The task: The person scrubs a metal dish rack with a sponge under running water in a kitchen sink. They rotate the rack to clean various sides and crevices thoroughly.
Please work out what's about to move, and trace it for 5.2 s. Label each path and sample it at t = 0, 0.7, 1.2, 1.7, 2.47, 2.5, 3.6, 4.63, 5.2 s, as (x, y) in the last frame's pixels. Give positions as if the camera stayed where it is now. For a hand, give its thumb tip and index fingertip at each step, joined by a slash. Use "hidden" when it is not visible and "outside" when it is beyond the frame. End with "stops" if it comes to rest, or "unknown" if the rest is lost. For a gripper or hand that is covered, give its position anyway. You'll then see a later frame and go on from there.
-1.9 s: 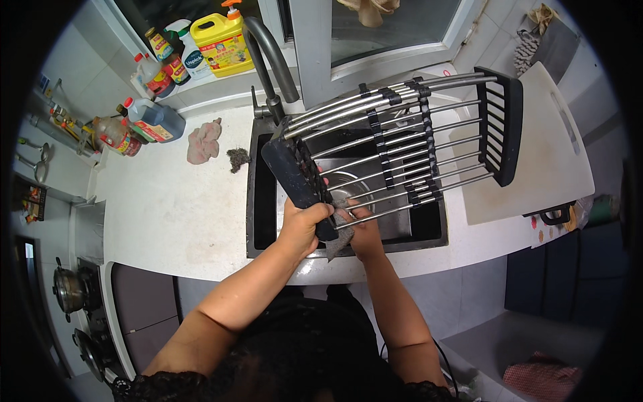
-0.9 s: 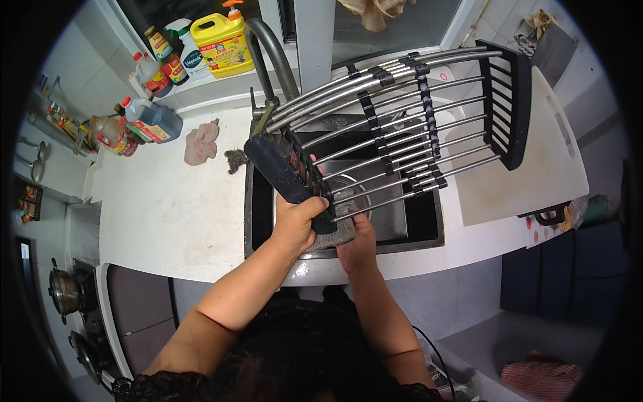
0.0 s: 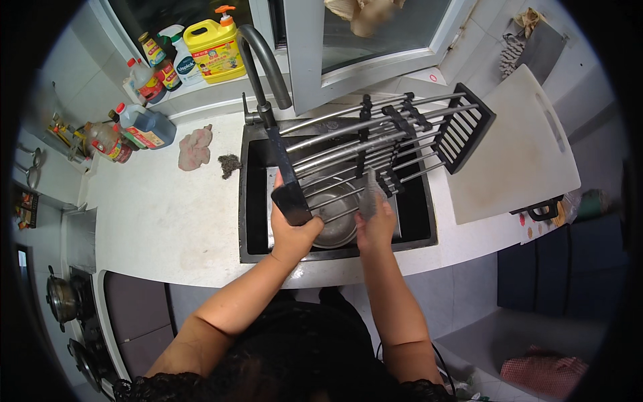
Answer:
black and steel dish rack: (384, 151) (366, 143) (350, 148) (336, 156) (325, 172) (324, 172) (284, 185) (232, 163) (248, 179)
gray scouring sponge cloth: (369, 196) (368, 192) (338, 227) (370, 182) (383, 189) (382, 190) (371, 186) (322, 207) hidden
left hand: (318, 219)/(291, 175) (303, 221)/(282, 173) (287, 221)/(264, 177) (272, 227)/(256, 185) (255, 238)/(243, 199) (253, 238)/(240, 199) (156, 222)/(192, 185) (223, 225)/(202, 196) (249, 214)/(223, 205)
right hand: (375, 191)/(369, 192) (374, 186)/(368, 189) (350, 213)/(347, 212) (379, 177)/(375, 180) (393, 186)/(380, 194) (391, 188)/(379, 197) (373, 181)/(379, 172) (326, 198)/(329, 196) (283, 228)/(281, 220)

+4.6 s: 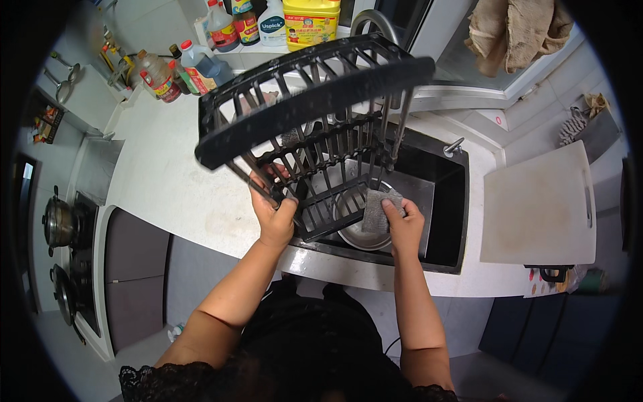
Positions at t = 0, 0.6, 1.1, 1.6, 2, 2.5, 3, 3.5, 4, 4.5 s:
black and steel dish rack: (316, 141) (317, 161) (321, 174) (327, 183) (332, 192) (313, 185) (299, 178) (299, 183) (311, 187) (325, 189)
gray scouring sponge cloth: (380, 210) hidden hidden hidden hidden (316, 239) (337, 218) (327, 216) (341, 219) (353, 223)
left hand: (286, 201)/(271, 163) (309, 196)/(282, 178) (302, 220)/(281, 192) (295, 227)/(275, 198) (303, 235)/(286, 211) (297, 228)/(279, 209) (296, 214)/(271, 187) (257, 179)/(268, 197) (277, 183)/(289, 195) (292, 189)/(307, 198)
right hand: (386, 203)/(389, 202) (327, 217)/(328, 209) (328, 230)/(333, 225) (330, 243)/(336, 240) (327, 237)/(332, 236) (329, 247)/(324, 241) (341, 232)/(337, 223) (334, 228)/(331, 221) (339, 240)/(335, 236) (360, 234)/(356, 227)

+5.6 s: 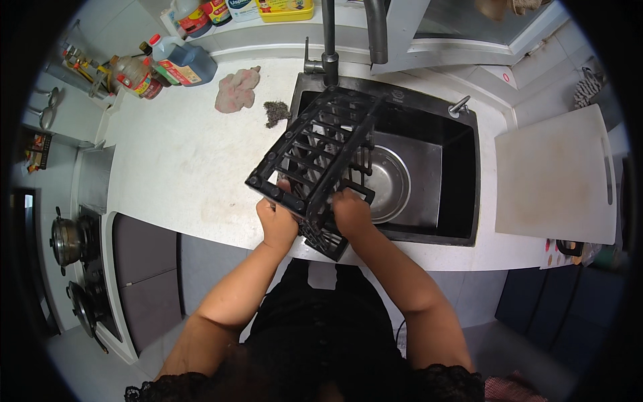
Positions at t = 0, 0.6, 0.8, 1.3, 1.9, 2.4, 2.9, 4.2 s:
black and steel dish rack: (321, 171) (328, 180) (329, 176) (334, 178) (334, 171) (330, 173) (339, 180) (332, 162)
left hand: (282, 183)/(294, 199) (289, 192)/(295, 212) (295, 196)/(299, 217) (300, 195)/(304, 212) (299, 195)/(303, 214) (297, 193)/(300, 213) (301, 196)/(308, 215) (261, 140)/(264, 162)
right hand: (338, 205)/(337, 199) (343, 218)/(339, 214) (345, 212)/(343, 210) (343, 210)/(338, 204) (341, 214)/(338, 210) (346, 200)/(343, 195) (353, 208)/(351, 202) (370, 174)/(369, 174)

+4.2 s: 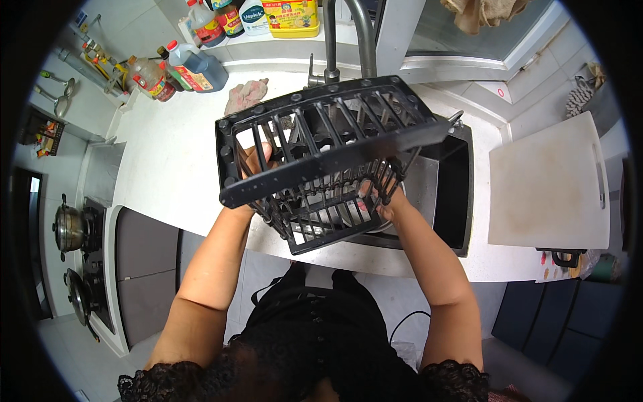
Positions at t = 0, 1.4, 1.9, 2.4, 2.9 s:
black and steel dish rack: (327, 166) (319, 155) (317, 157) (315, 166) (313, 168)
gray scouring sponge cloth: (370, 197) (383, 191) (391, 188) (328, 204) (335, 202)
left hand: (265, 143)/(266, 163) (264, 152)/(275, 171) (272, 165)/(286, 182) (285, 180)/(289, 201) (281, 180)/(287, 203)
right hand: (365, 182)/(364, 182) (378, 185)/(380, 184) (388, 187)/(392, 191) (324, 218)/(320, 206) (337, 213)/(336, 198)

